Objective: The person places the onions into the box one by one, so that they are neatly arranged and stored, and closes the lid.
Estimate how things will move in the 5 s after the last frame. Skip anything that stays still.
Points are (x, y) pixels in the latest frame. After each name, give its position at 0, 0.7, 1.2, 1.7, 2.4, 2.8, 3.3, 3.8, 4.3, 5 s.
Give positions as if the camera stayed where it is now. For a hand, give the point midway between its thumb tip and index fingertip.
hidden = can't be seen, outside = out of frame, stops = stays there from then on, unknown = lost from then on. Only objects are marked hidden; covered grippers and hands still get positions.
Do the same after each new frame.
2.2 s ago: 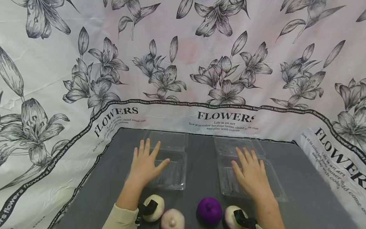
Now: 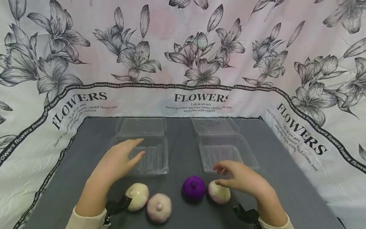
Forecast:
white onion with purple tinge: (219, 191) (219, 191) (225, 194) (227, 194) (235, 179) (237, 156) (239, 152) (235, 150) (230, 150) (226, 150)
left hand: (147, 145) (200, 156) (213, 158) (204, 160) (196, 159) stops
right hand: (217, 175) (225, 191) (228, 191) (229, 192) (237, 177) (241, 156) (241, 150) (237, 148) (233, 148) (229, 148)

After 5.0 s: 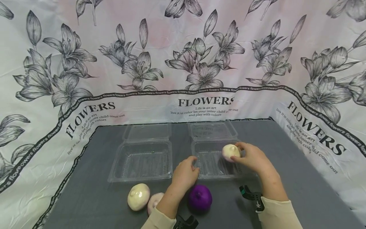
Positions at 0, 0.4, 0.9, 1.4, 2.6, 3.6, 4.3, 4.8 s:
purple onion: (200, 198) (200, 198) (200, 198) (200, 198) (200, 198) (197, 202) (222, 175) (219, 148)
right hand: (234, 151) (233, 153) (234, 152) (235, 152) (213, 194) (205, 201) (230, 176) (227, 150)

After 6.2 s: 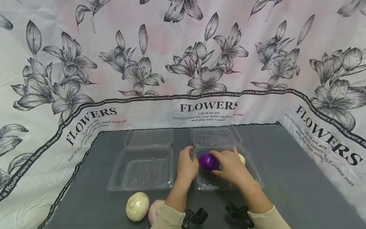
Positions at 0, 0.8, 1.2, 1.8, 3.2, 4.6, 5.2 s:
purple onion: (209, 162) (210, 168) (210, 176) stops
right hand: (214, 162) (213, 164) (229, 150) (248, 147) (247, 138) (249, 142) (249, 140)

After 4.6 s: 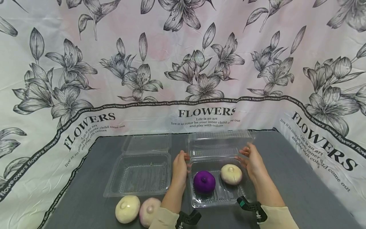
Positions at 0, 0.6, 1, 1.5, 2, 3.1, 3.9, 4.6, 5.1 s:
clear plastic clamshell box: (219, 174) (222, 174) (222, 173) (225, 172) (222, 167) (224, 166) (225, 165) (223, 164) (223, 163)
left hand: (189, 153) (192, 155) (192, 154) (193, 155) (196, 156) (198, 168) (201, 175) stops
right hand: (247, 146) (247, 145) (248, 144) (251, 154) (250, 154) (256, 168) (256, 173) stops

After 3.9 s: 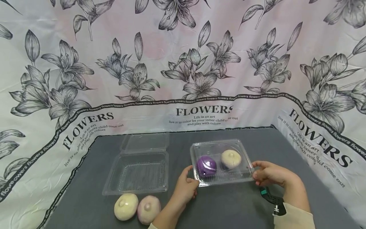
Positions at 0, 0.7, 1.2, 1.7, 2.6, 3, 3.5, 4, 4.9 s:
left hand: (198, 173) (196, 172) (196, 172) (196, 169) (203, 182) (203, 183) (201, 179) (186, 167) (112, 154)
right hand: (252, 170) (251, 169) (251, 168) (253, 165) (254, 174) (254, 173) (255, 170) (255, 152) (196, 153)

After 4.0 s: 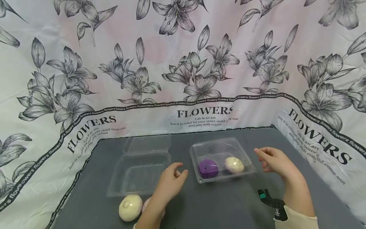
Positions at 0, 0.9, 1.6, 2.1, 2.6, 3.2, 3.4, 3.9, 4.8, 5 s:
pale pink onion: (146, 206) (146, 206) (146, 206) (146, 206) (149, 208) (150, 213) (152, 212) (153, 197) (160, 168) (159, 167)
left hand: (188, 167) (115, 156) (120, 168) stops
right hand: (256, 152) (198, 153) (167, 179) (152, 208) (153, 209) (148, 213) (148, 215) (156, 198) (162, 168) (162, 168)

